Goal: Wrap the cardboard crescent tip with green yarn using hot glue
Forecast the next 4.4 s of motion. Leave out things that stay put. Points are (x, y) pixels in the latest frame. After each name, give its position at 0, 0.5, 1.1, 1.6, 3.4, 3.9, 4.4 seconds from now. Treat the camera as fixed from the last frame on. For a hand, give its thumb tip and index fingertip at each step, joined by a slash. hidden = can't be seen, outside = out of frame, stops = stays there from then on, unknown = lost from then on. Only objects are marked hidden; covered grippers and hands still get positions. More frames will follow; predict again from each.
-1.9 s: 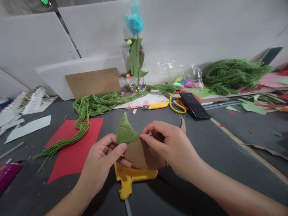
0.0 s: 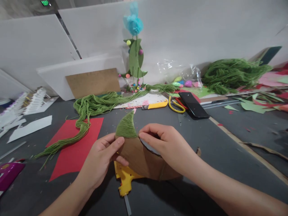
cardboard crescent with green yarn tip: (144, 162) (144, 166) (137, 185) (99, 190) hidden hidden (104, 196)
single green yarn strand: (139, 136) (169, 160) (167, 190) (122, 170) (145, 135) (142, 141) (152, 143)
left hand: (127, 138)/(131, 137) (126, 142)/(129, 137) (126, 137)/(132, 135) (131, 137)/(142, 145) unknown
right hand: (141, 133)/(140, 142) (145, 137)/(144, 144) (140, 139)/(139, 144) (135, 142)/(137, 134) (113, 171)/(116, 169) (143, 131)/(137, 124) (140, 144)/(141, 151)

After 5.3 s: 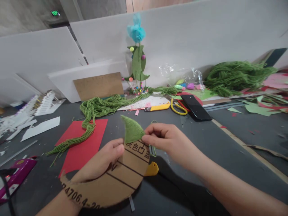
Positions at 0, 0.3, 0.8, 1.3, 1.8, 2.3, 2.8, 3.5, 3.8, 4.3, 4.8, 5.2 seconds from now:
cardboard crescent with green yarn tip: (122, 179) (137, 172) (123, 161) (122, 162) (119, 154) (111, 144) (106, 140) (112, 148) stops
yellow hot glue gun: (151, 170) (151, 170) (151, 170) (151, 170) (151, 170) (125, 171) (138, 149) (140, 145) (140, 146) stops
single green yarn strand: (153, 149) (149, 133) (147, 153) (148, 154) (147, 124) stops
left hand: (129, 144)/(138, 147) (123, 138)/(129, 144) (126, 137)/(126, 148) (124, 136)/(116, 150) (122, 135)/(116, 147) (111, 127)/(106, 138) (106, 125)/(102, 135) (114, 129)/(107, 141) stops
right hand: (142, 137)/(146, 142) (147, 133)/(152, 138) (138, 135)/(142, 140) (138, 137)/(144, 142) (142, 136)/(141, 135) (136, 180)/(134, 169) (138, 157)/(143, 152) (135, 148)/(144, 151) (137, 149)/(144, 152) (138, 150)/(147, 153) stops

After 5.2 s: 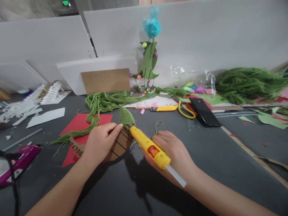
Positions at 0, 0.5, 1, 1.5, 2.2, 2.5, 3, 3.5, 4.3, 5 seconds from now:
cardboard crescent with green yarn tip: (118, 147) (118, 147) (113, 137) (119, 137) (135, 154) (137, 156) (137, 158) (135, 161) (136, 162) (139, 157)
yellow hot glue gun: (150, 148) (151, 147) (138, 165) (142, 174) stops
single green yarn strand: (158, 124) (158, 124) (158, 124) (158, 124) (173, 153) (156, 134) (175, 155) (175, 156) (177, 156) (187, 157)
left hand: (122, 125)/(112, 137) (121, 124)/(111, 136) (114, 121)/(105, 132) (118, 120)/(111, 132) (137, 132)/(129, 145) (138, 134)/(131, 144) (139, 135)/(132, 145) (139, 135)/(125, 148) (140, 136)/(132, 142) (140, 132)/(141, 131)
right hand: (147, 150)/(155, 154) (146, 150)/(155, 154) (139, 168)/(144, 163) (142, 147)/(140, 135) (159, 135)/(160, 138) (161, 134)/(162, 139) (161, 135)/(157, 138) (156, 136)/(153, 139) (159, 133)/(158, 137) (168, 127)/(167, 132)

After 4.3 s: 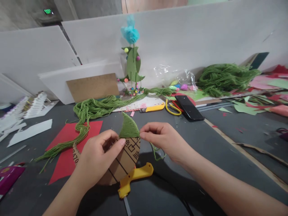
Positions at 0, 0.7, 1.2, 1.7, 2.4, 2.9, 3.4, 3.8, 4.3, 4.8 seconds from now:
cardboard crescent with green yarn tip: (121, 166) (122, 160) (122, 150) (140, 158) (145, 163) (143, 159) (143, 161) (145, 160) (125, 131) (125, 130)
yellow hot glue gun: (130, 178) (130, 178) (130, 178) (130, 178) (130, 178) (130, 178) (130, 178) (130, 178) (130, 178) (124, 174)
single green yarn strand: (158, 154) (163, 154) (170, 168) (180, 179) (135, 140) (133, 136) (134, 137) (136, 138) (153, 145) (123, 136)
left hand: (123, 140)/(117, 147) (122, 136)/(124, 135) (124, 164)/(129, 132) unknown
right hand: (140, 134)/(140, 138) (144, 128)/(145, 132) (149, 130)/(149, 135) (144, 128)/(147, 129) (142, 140)/(149, 143) (141, 137)/(140, 140) (140, 137)/(143, 143) (141, 136)/(143, 141) (147, 129)/(144, 131) (135, 182)/(128, 168)

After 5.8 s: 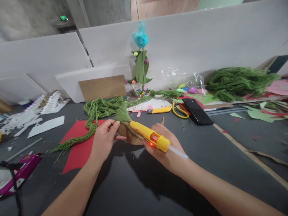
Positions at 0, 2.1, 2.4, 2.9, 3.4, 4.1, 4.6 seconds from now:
cardboard crescent with green yarn tip: (133, 137) (133, 138) (133, 137) (127, 126) (138, 135) (149, 148) (150, 149)
yellow hot glue gun: (150, 136) hidden (150, 136) (132, 165) (134, 174) stops
single green yarn strand: (133, 134) (133, 134) (133, 134) (133, 134) (144, 140) (142, 134) (145, 132)
left hand: (121, 122)/(121, 128) (121, 122)/(122, 128) (120, 122)/(120, 128) (112, 117)/(111, 123) (124, 124)/(125, 130) (135, 131)/(133, 138) (133, 130)/(133, 137)

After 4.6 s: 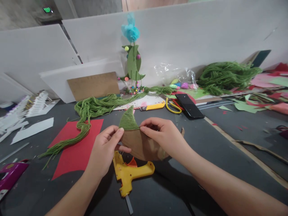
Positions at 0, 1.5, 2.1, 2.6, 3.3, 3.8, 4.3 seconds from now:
cardboard crescent with green yarn tip: (143, 146) (139, 156) (137, 179) (119, 173) (103, 177) (93, 166) (87, 157)
single green yarn strand: (137, 129) (158, 154) (166, 168) (146, 188) (132, 156) (134, 128) (142, 117)
left hand: (125, 129)/(126, 135) (121, 127)/(122, 135) (121, 128)/(123, 135) (131, 130)/(130, 142) (130, 132)/(140, 144) (116, 123)/(123, 131) (107, 116)/(119, 125)
right hand: (142, 128)/(141, 130) (140, 132)/(141, 135) (140, 139)/(141, 142) (129, 143)/(134, 141) (136, 135)/(145, 132) (150, 129)/(149, 127) (158, 112)/(159, 106)

